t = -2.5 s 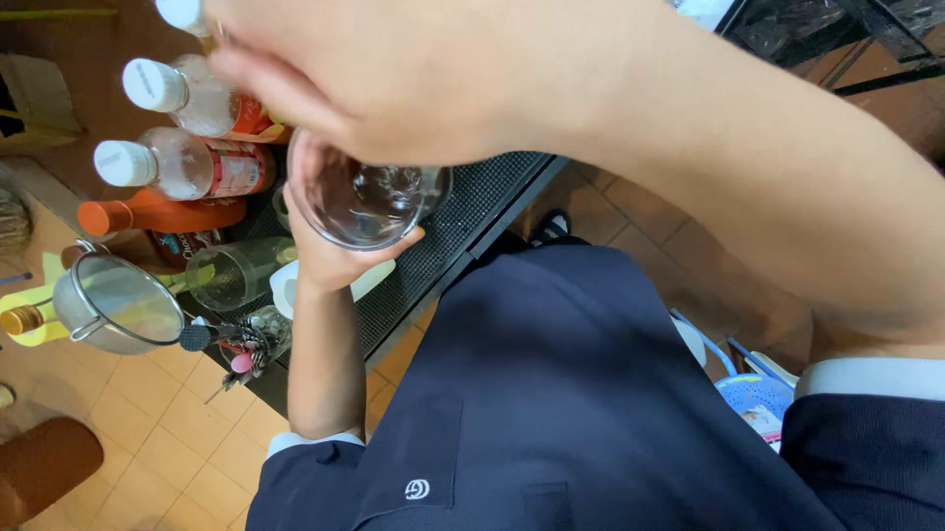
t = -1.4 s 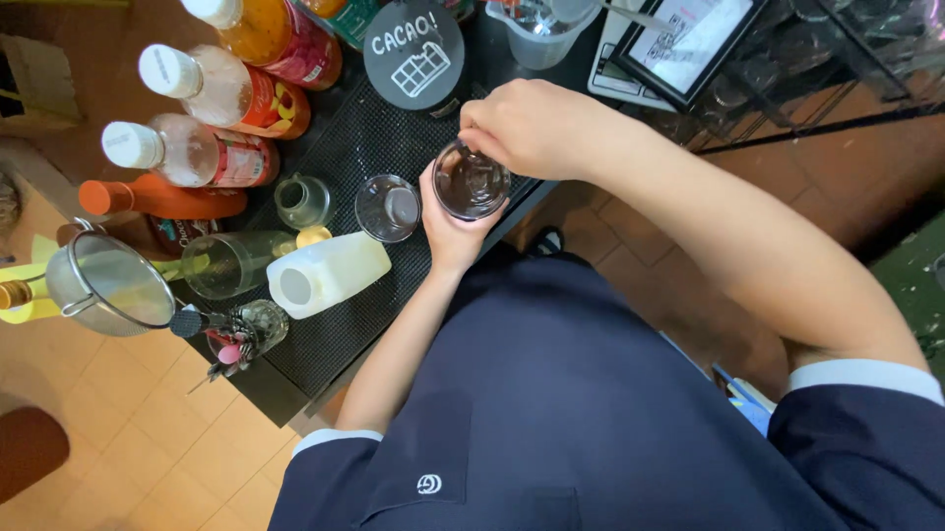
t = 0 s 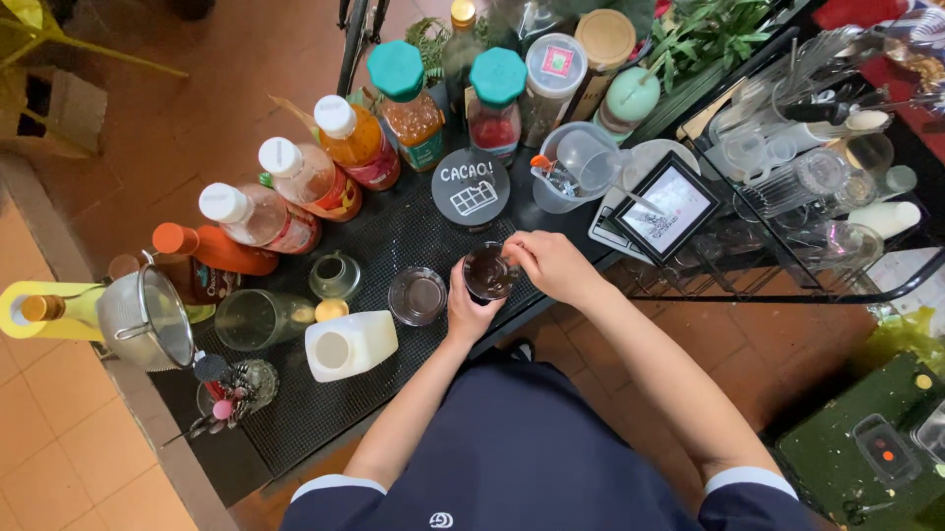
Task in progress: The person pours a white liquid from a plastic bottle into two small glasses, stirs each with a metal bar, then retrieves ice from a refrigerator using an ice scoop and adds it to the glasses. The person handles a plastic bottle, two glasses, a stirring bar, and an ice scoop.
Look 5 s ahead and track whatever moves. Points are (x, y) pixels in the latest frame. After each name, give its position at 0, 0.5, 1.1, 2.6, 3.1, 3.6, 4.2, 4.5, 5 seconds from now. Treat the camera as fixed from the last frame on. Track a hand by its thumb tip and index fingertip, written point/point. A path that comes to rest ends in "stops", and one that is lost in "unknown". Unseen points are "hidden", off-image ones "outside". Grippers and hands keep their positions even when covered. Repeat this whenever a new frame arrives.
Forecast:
thin metal stirring spoon: (501, 267) (501, 269) (505, 263) (507, 270) (506, 269) (504, 269) (501, 272) (506, 279) (523, 262)
left hand: (504, 292)/(468, 256) (505, 291)/(469, 256) (504, 291)/(469, 256) (504, 293)/(468, 256) (505, 292)/(468, 256) (504, 293)/(469, 257) (504, 295)/(469, 257) (503, 295)/(468, 257) (502, 312)/(451, 268)
right hand: (513, 249)/(511, 254) (514, 252)/(512, 256) (519, 250)/(518, 255) (516, 258)/(517, 261) (516, 257)/(516, 259) (519, 259)/(518, 262) (519, 259)/(516, 266) (521, 260)/(517, 266) (530, 262)/(536, 243)

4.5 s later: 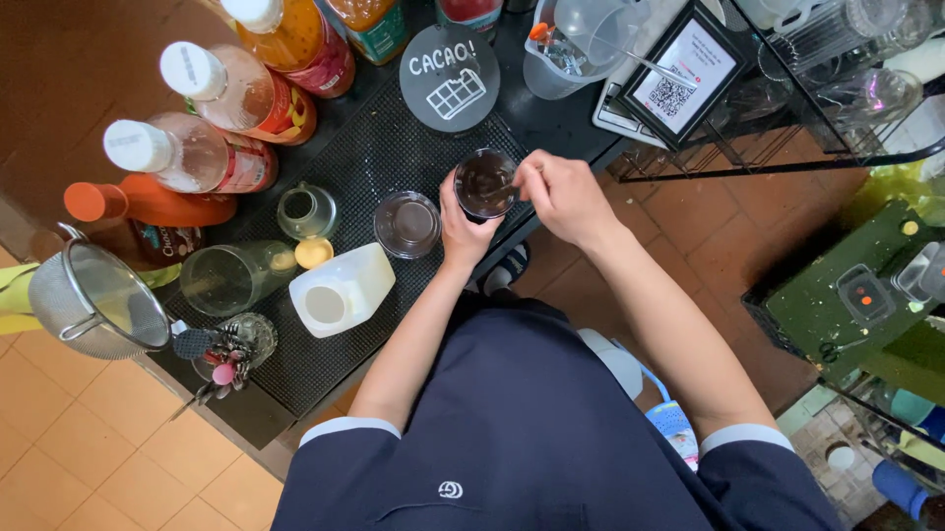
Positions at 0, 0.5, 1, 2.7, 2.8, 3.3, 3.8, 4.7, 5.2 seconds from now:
thin metal stirring spoon: (505, 189) (521, 165) (524, 158) hidden hidden hidden hidden hidden hidden
left hand: (503, 208)/(459, 169) (505, 227)/(441, 186) (516, 321)/(516, 301) (812, 235)/(799, 219) (861, 236)/(848, 221) outside outside outside outside
right hand: (526, 169)/(522, 176) (534, 168)/(538, 143) (667, 276)/(665, 254) outside outside outside unknown

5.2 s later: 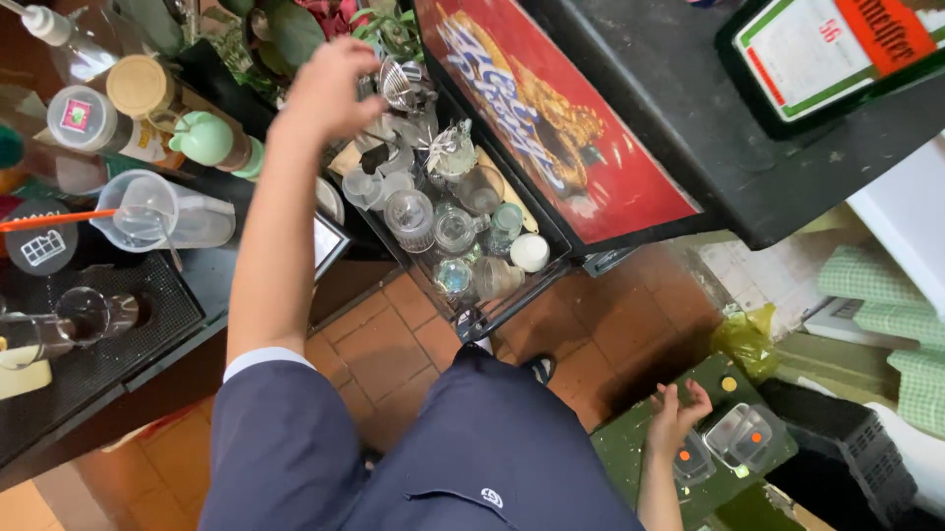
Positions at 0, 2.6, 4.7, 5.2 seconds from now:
left hand: (374, 101)/(371, 72) (8, 492)/outside outside outside
right hand: (673, 386)/(693, 385) (474, 479)/(449, 458) (460, 386)/(461, 384) (346, 422)/(349, 381)

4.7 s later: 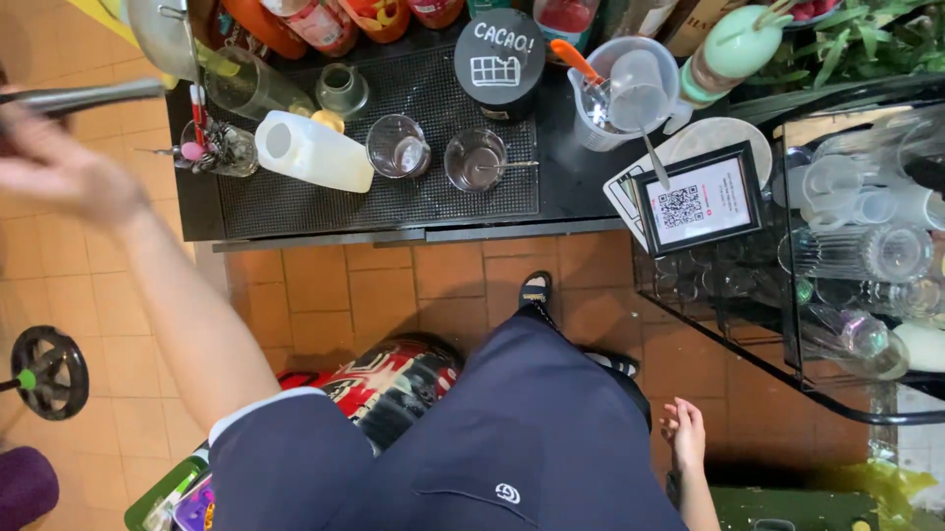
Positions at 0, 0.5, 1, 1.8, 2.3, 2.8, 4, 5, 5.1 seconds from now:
steel muddler with black tip: (81, 99) (701, 472) outside outside outside outside outside outside outside
left hand: (13, 108)/outside outside/(760, 466) outside outside outside outside outside outside outside
right hand: (682, 402)/(676, 398) (741, 441)/(741, 394) outside outside outside outside outside outside outside

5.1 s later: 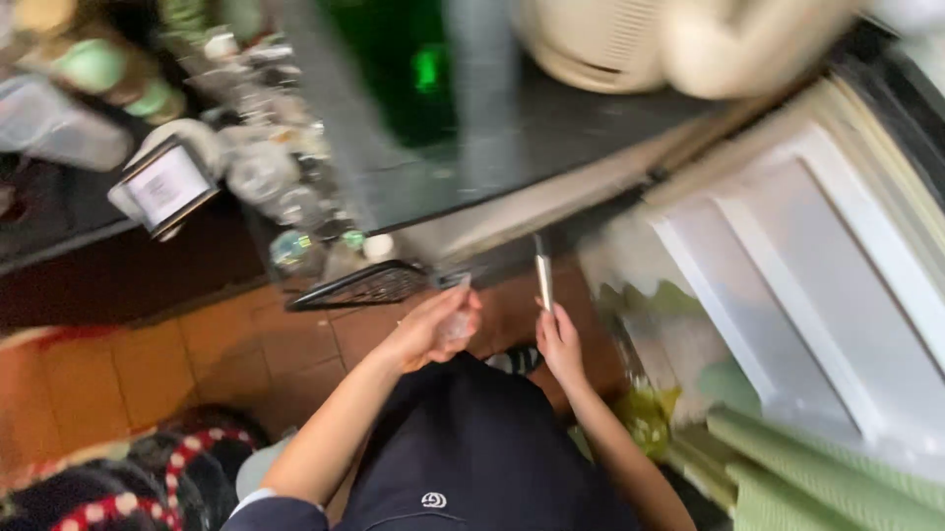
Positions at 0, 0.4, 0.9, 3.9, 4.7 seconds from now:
steel muddler with black tip: (543, 277) (513, 310) (465, 382) hidden (404, 511)
handful of ice chunks: (458, 320) (74, 295) outside hidden hidden
left hand: (459, 290)/(474, 306) (29, 264)/(64, 265) outside outside (192, 387)/(184, 380)
right hand: (545, 314)/(537, 300) (507, 341)/(503, 330) (447, 411)/(453, 403) unknown

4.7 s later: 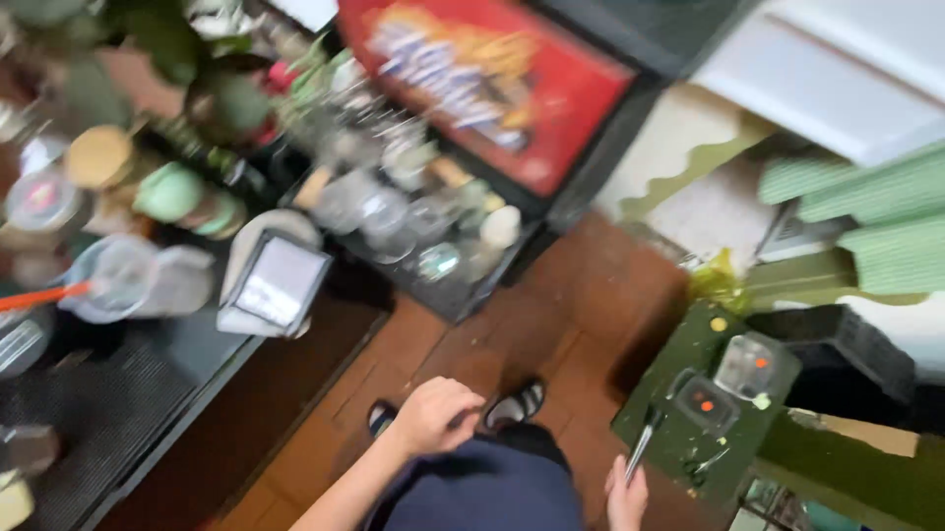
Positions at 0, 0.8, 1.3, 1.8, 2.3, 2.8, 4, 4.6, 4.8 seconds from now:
steel muddler with black tip: (641, 445) (743, 364) (787, 284) (808, 301) (683, 360) (645, 421) (395, 420) (385, 436) (381, 436)
clear plastic ice container: hidden hidden (719, 98) (742, 264) (603, 283) (552, 358) (326, 368) (321, 396) (320, 396)
small ice pieces: hidden hidden (726, 79) (761, 287) hidden hidden hidden outside outside
left hand: (471, 407)/(471, 398) (590, 97)/(580, 84) (689, 156)/(705, 146) (740, 297)/(771, 280) (647, 326)/(642, 301) (601, 420)/(594, 408) (315, 458)/(320, 453) outside outside
right hand: (620, 453)/(621, 462) (725, 371)/(722, 364) (763, 300)/(763, 299) (773, 326)/(774, 317) (629, 363)/(646, 356) (592, 433)/(604, 433) (361, 446)/(374, 424) (345, 459)/(371, 420) (343, 459)/(368, 421)

